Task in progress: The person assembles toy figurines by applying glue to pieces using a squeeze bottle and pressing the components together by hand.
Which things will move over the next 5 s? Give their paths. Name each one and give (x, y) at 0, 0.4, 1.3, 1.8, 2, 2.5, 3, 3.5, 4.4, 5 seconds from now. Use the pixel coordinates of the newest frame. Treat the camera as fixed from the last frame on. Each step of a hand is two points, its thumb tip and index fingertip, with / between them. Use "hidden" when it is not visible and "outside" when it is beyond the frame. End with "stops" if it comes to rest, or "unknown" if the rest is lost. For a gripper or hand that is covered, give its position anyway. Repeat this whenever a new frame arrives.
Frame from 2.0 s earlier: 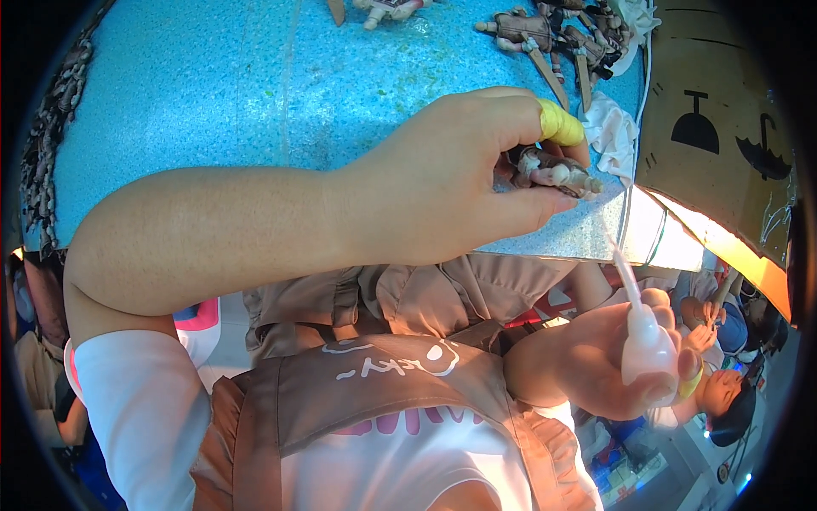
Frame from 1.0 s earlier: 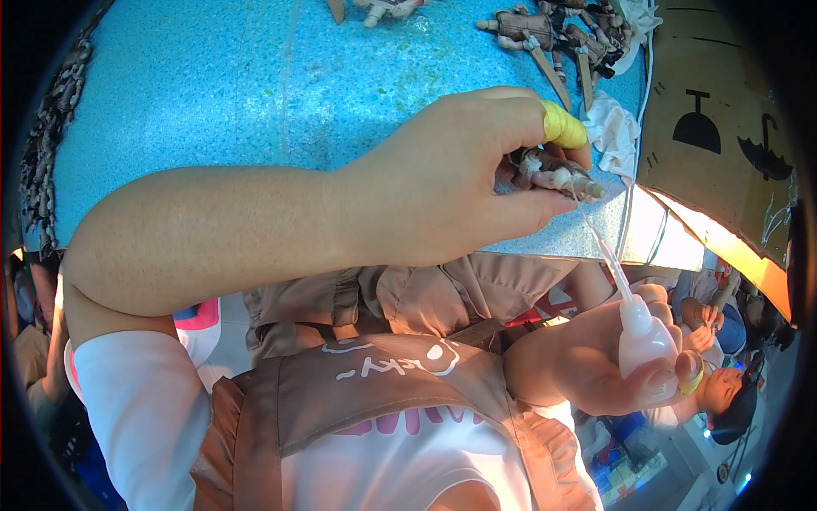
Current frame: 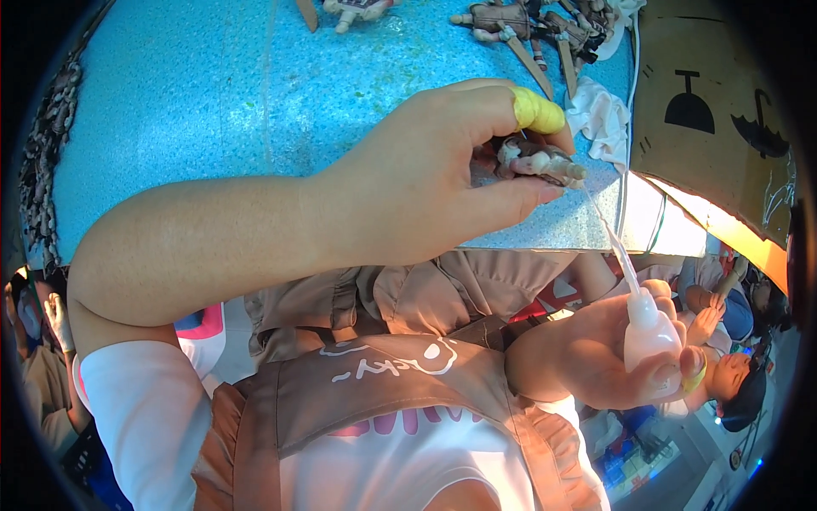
glue squeeze bottle: (651, 337) (648, 335) (640, 327) (628, 200) (584, 174) (606, 170) stops
toy figurine with sword: (536, 162) (532, 159) (529, 154) (495, 154) (491, 149) (478, 133) (456, 114) (465, 156) (485, 184) (503, 231)
small figurine part: hidden hidden hidden hidden hidden hidden (669, 153) (617, 245) (586, 258) hidden
left hand: (531, 195)/(556, 145) (522, 192)/(548, 143) (519, 189)/(542, 137) (496, 182)/(514, 134) (490, 174)/(508, 126) (470, 149)/(490, 110) (449, 127)/(471, 90) (463, 162)/(484, 123) (479, 203)/(502, 164) (484, 233)/(505, 207)
right hand: (673, 373)/(691, 349) (665, 373)/(690, 356) (653, 364)/(684, 345) (589, 208)/(611, 191) (559, 177)/(592, 173) (654, 120)/(649, 117) (669, 162)/(669, 163) (609, 261)/(614, 244) (568, 273)/(597, 235) (521, 295)/(562, 282)

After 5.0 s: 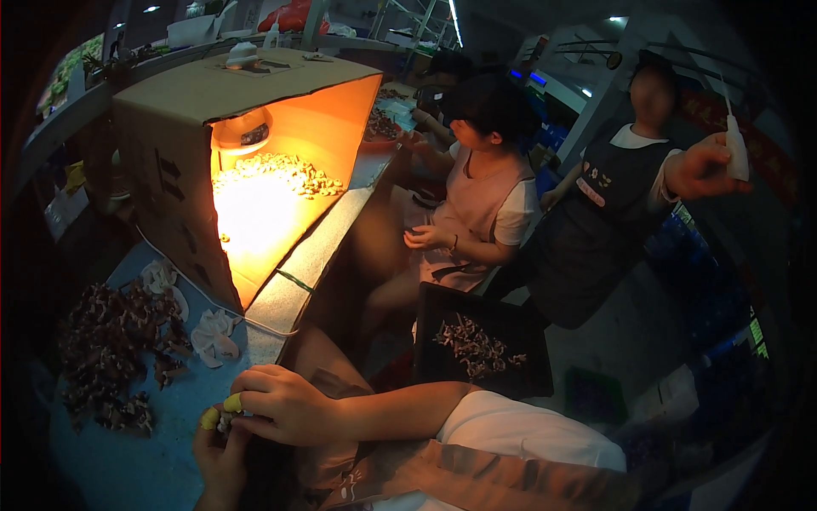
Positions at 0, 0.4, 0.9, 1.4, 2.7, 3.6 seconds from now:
toy figurine with sword: (225, 420) (236, 418) (238, 420) (238, 408) (232, 407) (244, 409)
left hand: (241, 424)/(234, 408) (248, 423)/(241, 405) (252, 428)/(246, 409) (245, 426)/(231, 394) (233, 425)/(214, 383) (240, 427)/(226, 388)
right hand: (242, 425)/(236, 407) (255, 423)/(252, 410) (258, 426)/(254, 413) (261, 418)/(251, 402) (245, 405)/(233, 383) (251, 405)/(241, 394)

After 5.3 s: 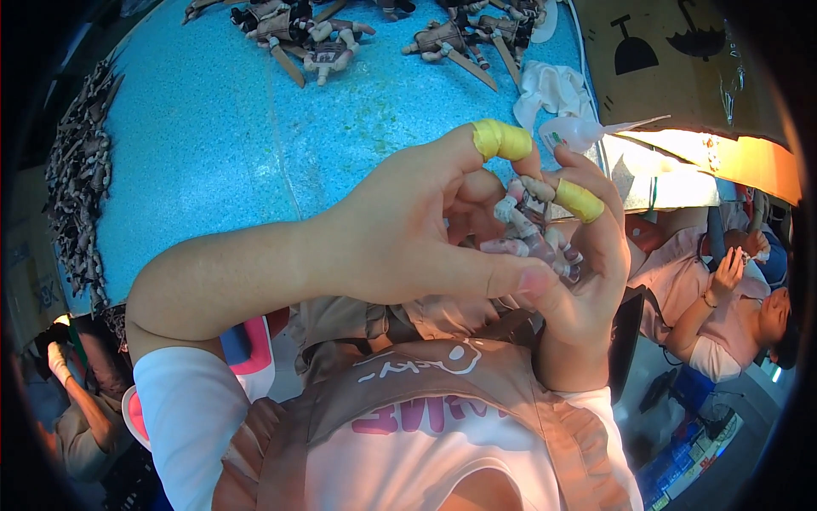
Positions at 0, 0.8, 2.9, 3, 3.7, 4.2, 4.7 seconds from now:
glue squeeze bottle: (571, 134) (571, 134) (576, 148) (577, 152) (640, 281) (617, 288) (616, 282)
toy figurine with sword: (530, 227) (496, 180) hidden hidden hidden hidden hidden
toy figurine with sword: (276, 26) (276, 26) outside outside (502, 155) (498, 160) (496, 159)
left hand: (516, 290)/(537, 170) (503, 202)/(511, 100) (306, 0)/outside outside (504, 180)/(504, 133) (504, 185)/(504, 141) (502, 185)/(502, 140)
right hand: (497, 288)/(550, 182) (499, 213)/(524, 163) (556, 159)/(586, 131) (557, 161)/(588, 131) (663, 317)/(692, 273) (640, 319)/(670, 289) (639, 312)/(665, 284)

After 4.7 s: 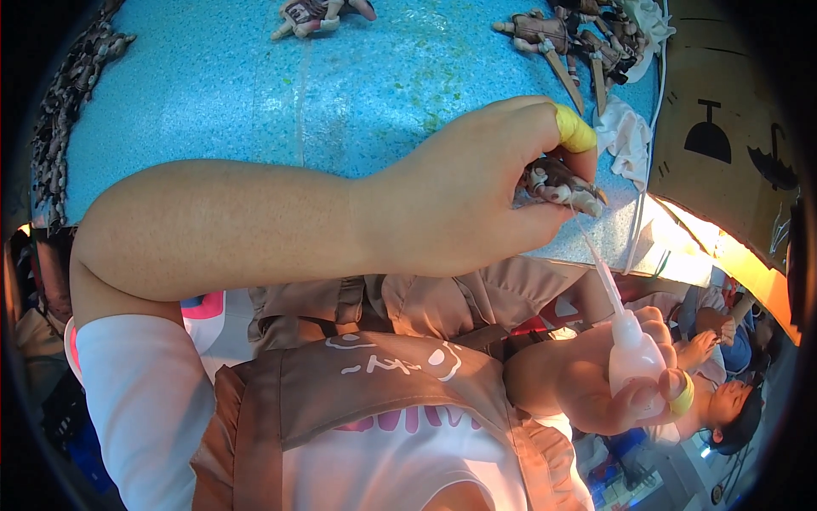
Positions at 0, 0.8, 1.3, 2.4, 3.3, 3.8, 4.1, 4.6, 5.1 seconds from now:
glue squeeze bottle: (636, 360) (636, 363) (636, 360) (642, 359) (643, 353) (643, 350) (645, 346) (626, 205) (622, 192)
toy figurine with sword: (559, 187) (560, 186) (561, 186) (559, 183) (563, 184) (563, 185) (562, 178) (514, 168) (501, 145)
right hand: (642, 391)/(674, 375) (646, 407)/(679, 378) (646, 407)/(675, 378) (656, 393)/(673, 378) (649, 385)/(678, 372) (642, 391)/(672, 374) (644, 391)/(676, 362) (602, 212)/(629, 202) (701, 299)/(714, 311)

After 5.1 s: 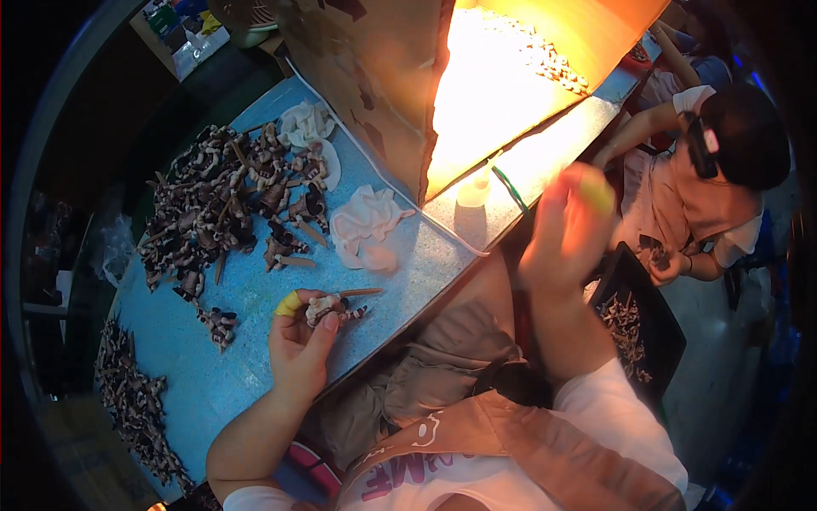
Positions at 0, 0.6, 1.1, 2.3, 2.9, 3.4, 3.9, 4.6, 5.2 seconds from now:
toy figurine with sword: (327, 308) (335, 307) (360, 325) (361, 340) (380, 349) (367, 319) (376, 326) (380, 344) (371, 330)
small figurine part: hidden hidden (456, 302) (387, 325) hidden hidden hidden hidden hidden
left hand: (333, 321)/(318, 293) (340, 321)/(333, 290) (361, 340)/(352, 304) (371, 356)/(361, 322) (374, 362)/(370, 328) (358, 344)/(365, 301) (377, 367)/(365, 294) (385, 368)/(362, 300) (375, 368)/(362, 300)
right hand: (542, 187)/(561, 172) (460, 100)/(459, 97) (446, 329)/(466, 290) (389, 343)/(383, 338) (396, 344)/(387, 328) (388, 350)/(371, 282) (386, 368)/(376, 286) (386, 328)/(382, 307) (389, 376)/(370, 297)

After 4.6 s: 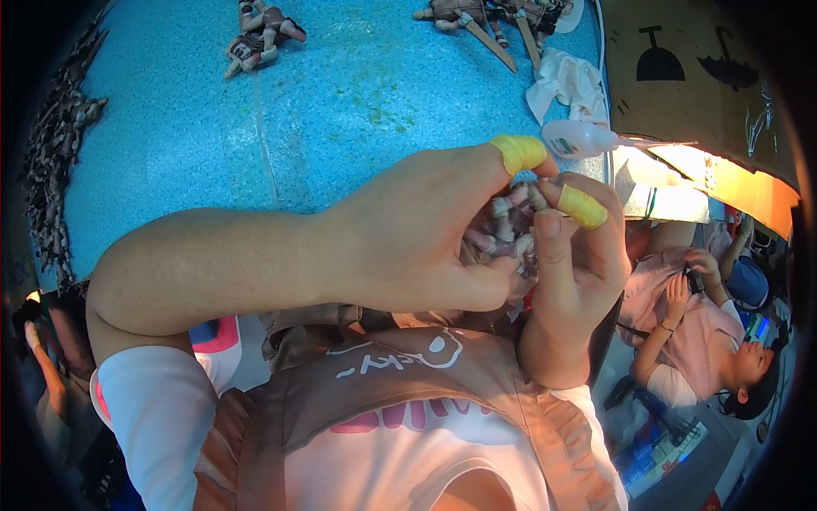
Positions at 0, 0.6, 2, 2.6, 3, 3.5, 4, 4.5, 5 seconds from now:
glue squeeze bottle: (578, 139) (578, 139) (578, 139) (578, 139) (578, 139) (578, 139) (592, 168) (638, 241) (611, 296)
toy figurine with sword: (513, 224) (533, 204) (550, 194) (504, 196) (396, 64) hidden hidden hidden hidden
toy figurine with sword: (250, 49) (250, 49) (250, 49) (250, 49) (250, 49) (250, 49) (387, 76) (494, 138) (495, 143)
left hand: (487, 255)/(550, 163) (525, 261)/(537, 159) (513, 256)/(538, 110) (504, 225)/(544, 129) (419, 113)/(430, 13) (208, 57)/(173, 34) (377, 90)/(375, 42) (488, 158)/(505, 114) (487, 168)/(503, 121)
right hand: (538, 213)/(549, 186) (497, 271)/(554, 167) (543, 283)/(586, 156) (491, 232)/(536, 177) (588, 190)/(640, 159) (562, 155)/(612, 122) (573, 177)/(602, 141) (656, 265)/(649, 198) (612, 307)/(635, 299)

